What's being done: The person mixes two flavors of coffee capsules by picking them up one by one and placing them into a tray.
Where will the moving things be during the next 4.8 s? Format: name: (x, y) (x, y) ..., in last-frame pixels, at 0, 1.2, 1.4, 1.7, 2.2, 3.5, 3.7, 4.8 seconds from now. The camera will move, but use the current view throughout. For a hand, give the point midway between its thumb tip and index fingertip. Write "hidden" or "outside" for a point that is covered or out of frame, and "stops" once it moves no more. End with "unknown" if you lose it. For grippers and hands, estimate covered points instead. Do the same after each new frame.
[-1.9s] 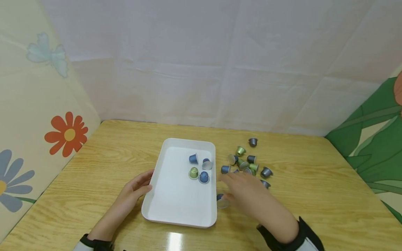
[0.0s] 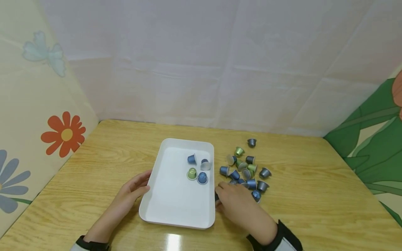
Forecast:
blue coffee capsule: (217, 197) (226, 193) (227, 188) (228, 179) (215, 172) (198, 186) stops
right hand: (225, 200) (233, 198) (233, 193) (232, 183) (219, 175) (203, 187) (203, 186) (235, 165)

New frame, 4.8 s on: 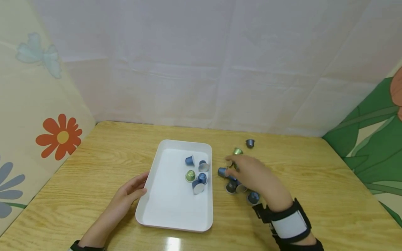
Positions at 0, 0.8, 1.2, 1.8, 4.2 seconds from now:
dark gray coffee capsule: (263, 175) (263, 175) (263, 175) (263, 171) (259, 165)
right hand: (234, 166) (260, 162) (270, 165) (271, 170) (265, 164)

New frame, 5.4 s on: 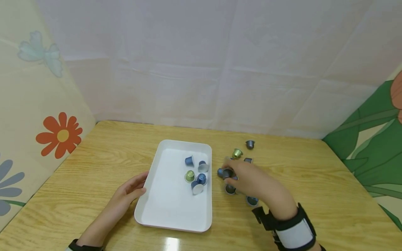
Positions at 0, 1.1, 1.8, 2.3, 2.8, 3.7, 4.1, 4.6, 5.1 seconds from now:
dark gray coffee capsule: (227, 174) (204, 186) (198, 200) (199, 200) (200, 200) stops
right hand: (232, 177) (209, 190) (205, 204) (206, 204) (205, 204) (226, 186) (235, 184) (245, 185) (244, 188)

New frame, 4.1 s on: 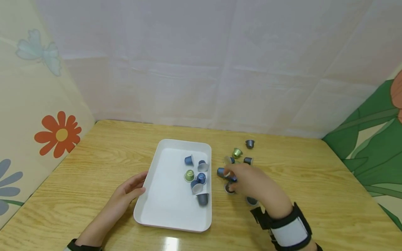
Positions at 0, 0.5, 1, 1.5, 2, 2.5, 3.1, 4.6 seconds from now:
blue coffee capsule: (240, 187) (240, 187) (239, 186) (239, 186) (239, 184) (241, 180) (229, 174) (201, 200)
right hand: (235, 184) (245, 185) (244, 188) (243, 189) (244, 186) (245, 182) (235, 178) (207, 203)

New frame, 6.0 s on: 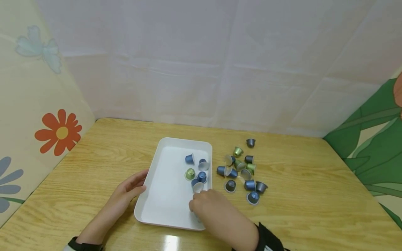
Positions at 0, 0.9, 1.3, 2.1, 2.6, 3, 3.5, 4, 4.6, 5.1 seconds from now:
right hand: (206, 216) (205, 215) (205, 214) (208, 201) (220, 192) (230, 189) (234, 187) (234, 188) (232, 191) (232, 190)

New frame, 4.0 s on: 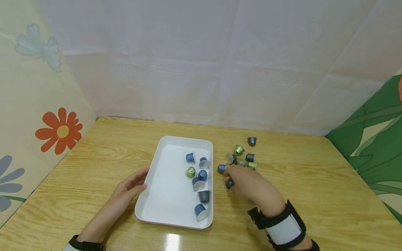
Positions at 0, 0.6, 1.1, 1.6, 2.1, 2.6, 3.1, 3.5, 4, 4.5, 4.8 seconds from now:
dark gray coffee capsule: (229, 184) (226, 185) (226, 185) (226, 184) (226, 184) (226, 181) (227, 180) (228, 177) (228, 175) (226, 174) (223, 174)
right hand: (235, 186) (233, 190) (233, 189) (233, 188) (234, 187) (232, 186) (233, 184) (233, 181) (233, 178) (231, 178) (228, 179)

